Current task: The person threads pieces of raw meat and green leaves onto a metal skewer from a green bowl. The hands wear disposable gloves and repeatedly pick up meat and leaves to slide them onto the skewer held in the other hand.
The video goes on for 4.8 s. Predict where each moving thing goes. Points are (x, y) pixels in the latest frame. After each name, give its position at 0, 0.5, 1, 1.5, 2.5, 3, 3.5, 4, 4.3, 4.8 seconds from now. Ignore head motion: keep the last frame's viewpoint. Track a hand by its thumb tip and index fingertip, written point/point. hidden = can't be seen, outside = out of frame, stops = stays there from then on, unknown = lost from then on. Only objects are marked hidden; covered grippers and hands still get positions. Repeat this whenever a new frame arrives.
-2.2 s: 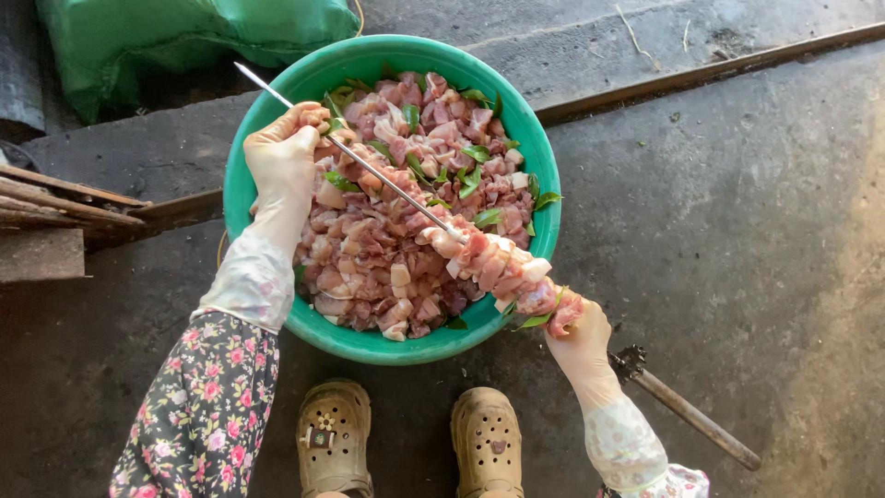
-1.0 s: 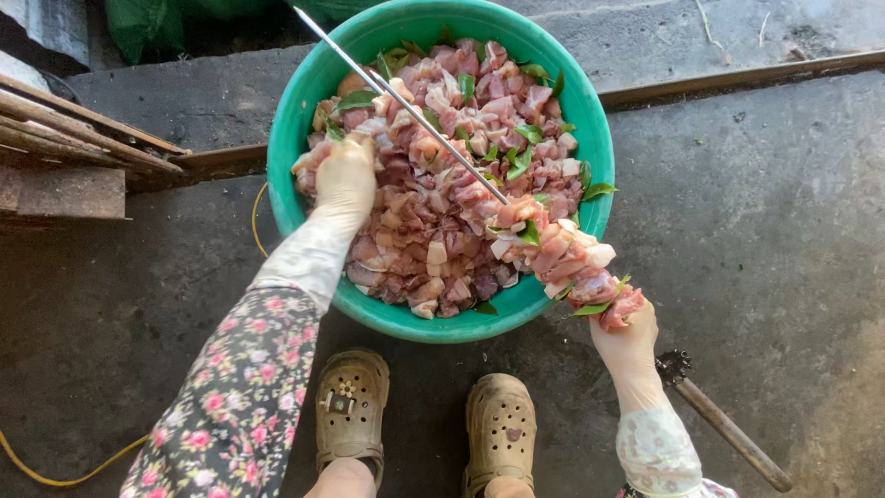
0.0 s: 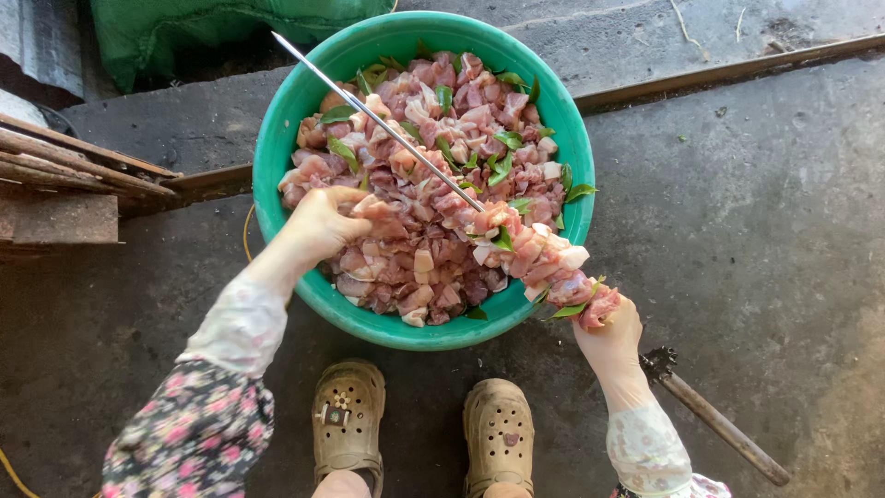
small green leaf: hidden (344, 98) (365, 106) (358, 106) (363, 105) (380, 119) (480, 214) stops
raw meat chunk: hidden hidden hidden (333, 189) (332, 105) (366, 105) (470, 207) (472, 205) stops
raw meat chunk: hidden hidden hidden hidden hidden hidden hidden hidden (377, 207) (336, 75)
left hand: (375, 224)/(373, 202) (341, 93)/(339, 89) (354, 100)/(353, 98) (342, 198)/(336, 192) (338, 103)/(341, 103) (375, 103)/(387, 92) (384, 219)/(390, 200) (377, 227)/(372, 212) (382, 205)/(387, 198) (332, 86)/(340, 69)

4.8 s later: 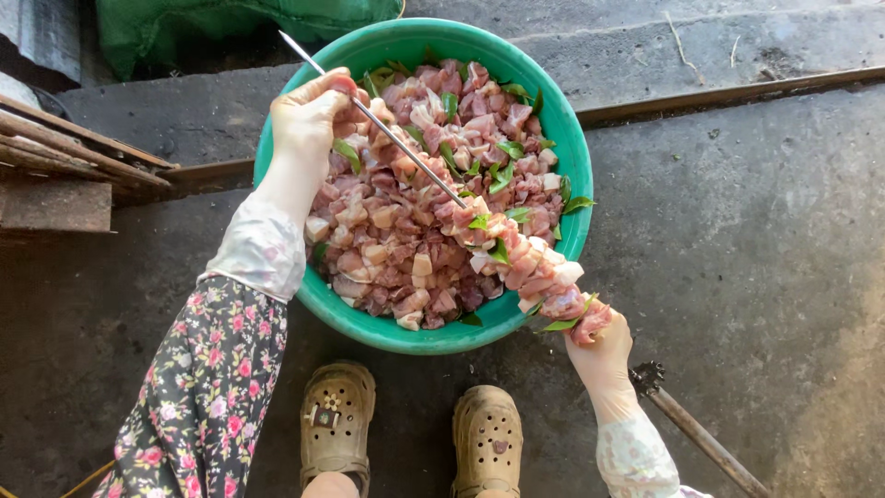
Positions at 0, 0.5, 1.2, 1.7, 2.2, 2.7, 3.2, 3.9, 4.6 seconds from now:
raw meat chunk: (342, 87) (455, 218) (457, 209) (455, 212) hidden hidden hidden hidden hidden
raw meat chunk: hidden hidden (343, 127) (361, 100) (470, 214) (455, 217) (459, 217) (464, 222) (467, 217)
left hand: (337, 98)/(346, 81) (388, 208)/(394, 200) (327, 103)/(345, 118) (360, 87)/(370, 107) (465, 212)/(475, 202) (452, 210)/(470, 186) (358, 136)/(356, 128) (381, 232)/(374, 220) (338, 167)/(360, 150)

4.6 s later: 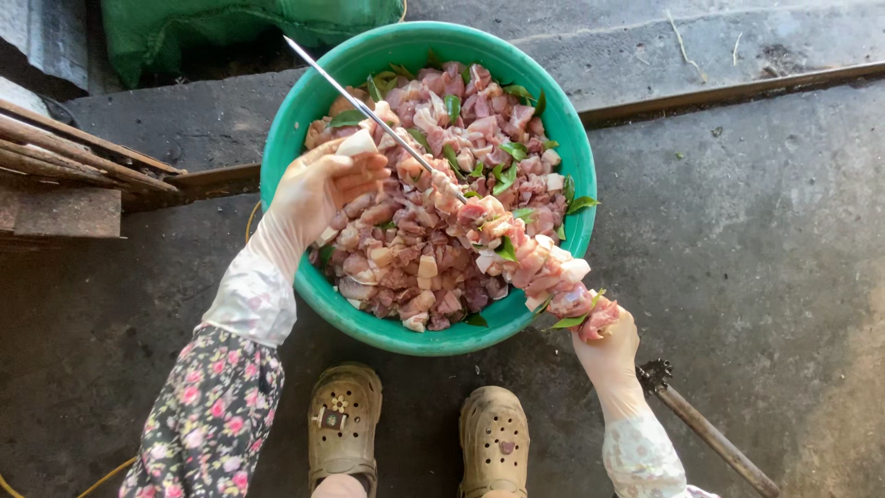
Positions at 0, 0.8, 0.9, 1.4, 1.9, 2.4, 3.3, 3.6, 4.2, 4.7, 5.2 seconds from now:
white fatty meat chunk: (357, 144) (349, 118) (348, 115) (343, 99) (351, 96) (450, 196) (446, 203) stops
pink meat chunk: hidden hidden hidden hidden hidden hidden (357, 92) (357, 116) (349, 117) hidden hidden
raw meat chunk: hidden hidden hidden hidden hidden hidden hidden hidden hidden (348, 175) (341, 98)
left hand: (345, 162)/(366, 144) (374, 206)/(374, 193) (368, 191)/(371, 180) (355, 102)/(354, 95) (361, 98)/(364, 93) (386, 195)/(395, 182) (358, 103)/(357, 81) (350, 128)/(355, 90) (355, 127)/(358, 128) (340, 173)/(339, 168) (351, 96)/(353, 92)

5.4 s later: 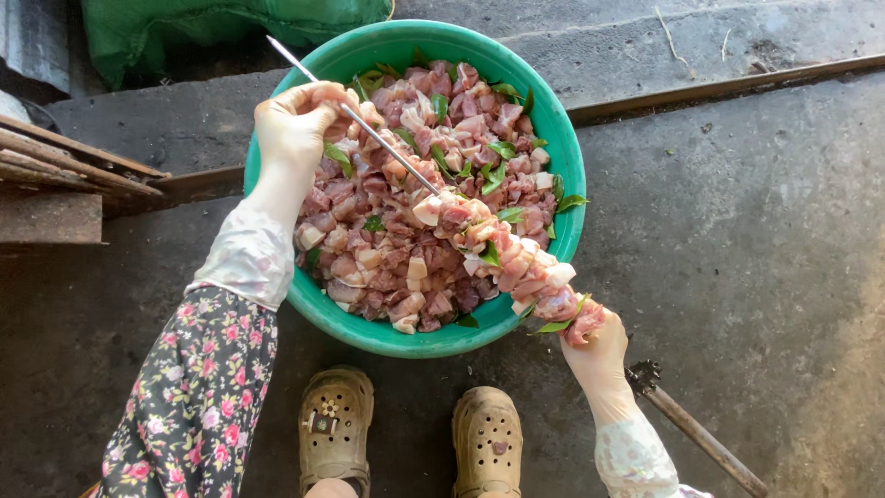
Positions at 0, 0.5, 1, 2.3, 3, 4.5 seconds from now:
long metal skewer: (517, 266) (507, 257) (495, 260) (516, 260) (512, 260) (496, 252)
raw meat chunk: (329, 100) (342, 109) (432, 200) (446, 190) (442, 190) (432, 197)
dark green leaf: hidden hidden hidden (315, 230) hidden (342, 133)
raw meat chunk: hidden hidden hidden hidden (317, 201) (361, 120)
left hand: (338, 98)/(344, 93) (347, 113)/(352, 99) (357, 224)/(367, 207) (310, 244)/(323, 220) (330, 202)/(326, 192) (319, 82)/(334, 103)

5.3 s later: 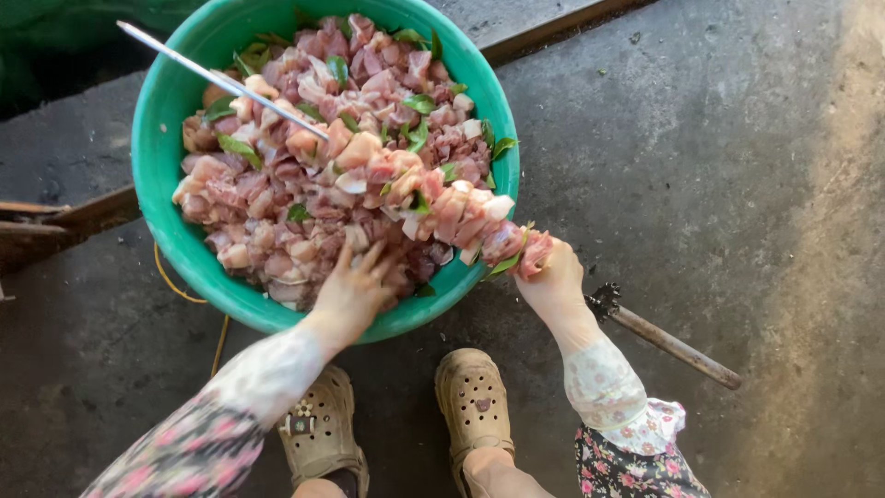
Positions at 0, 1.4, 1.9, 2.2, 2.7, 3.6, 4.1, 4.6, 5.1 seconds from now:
long metal skewer: (430, 195) (435, 203) (451, 199) (455, 202) (459, 211) (455, 216) stops
white fatty meat chunk: (353, 181) (366, 185) (376, 179) (380, 178) (367, 183) (371, 185) (366, 186) (365, 187) (356, 193)
raw meat chunk: (358, 151) (370, 155) (381, 150) (385, 150) (374, 153) (377, 156) (371, 157) (372, 157) (363, 162)
raw meat chunk: (336, 141) (350, 142) (361, 137) (365, 137) (353, 139) hidden hidden hidden hidden
raw meat chunk: hidden hidden hidden (351, 232) (226, 109) (348, 142) (341, 144) (341, 143) (332, 150)
raw meat chunk: hidden hidden hidden hidden hidden hidden (238, 129) (197, 68) (223, 80)
left hand: (374, 298)/(396, 280) (323, 242)/(327, 227) (269, 181)/(266, 179) (350, 225)/(341, 214) (225, 106)/(226, 96) (297, 206)/(317, 190) (247, 142)/(252, 133) (205, 71)/(207, 54) (190, 51)/(207, 60)

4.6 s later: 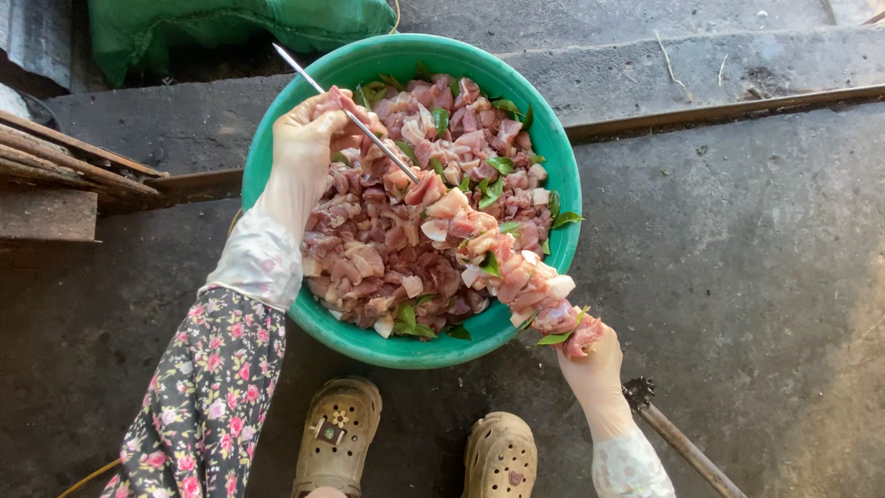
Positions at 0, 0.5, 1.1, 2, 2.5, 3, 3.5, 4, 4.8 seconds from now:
long metal skewer: (509, 274) (508, 273) (509, 269) (508, 270) (511, 271) (516, 275) (493, 268) (507, 263) (496, 258)
raw meat chunk: (336, 109) (356, 123) (421, 185) (413, 190) (415, 183) (421, 184) (403, 187) hidden hidden
raw meat chunk: hidden hidden hidden hidden (340, 223) (345, 128) (366, 128) (401, 168) (400, 169)
left hand: (341, 113)/(347, 100) (339, 97)/(348, 106) (402, 159)/(425, 177) (332, 209)/(329, 200) (342, 211)/(341, 208) (342, 134)/(348, 115) (376, 132)/(390, 116) (413, 322)/(424, 320) (446, 291)/(449, 286)

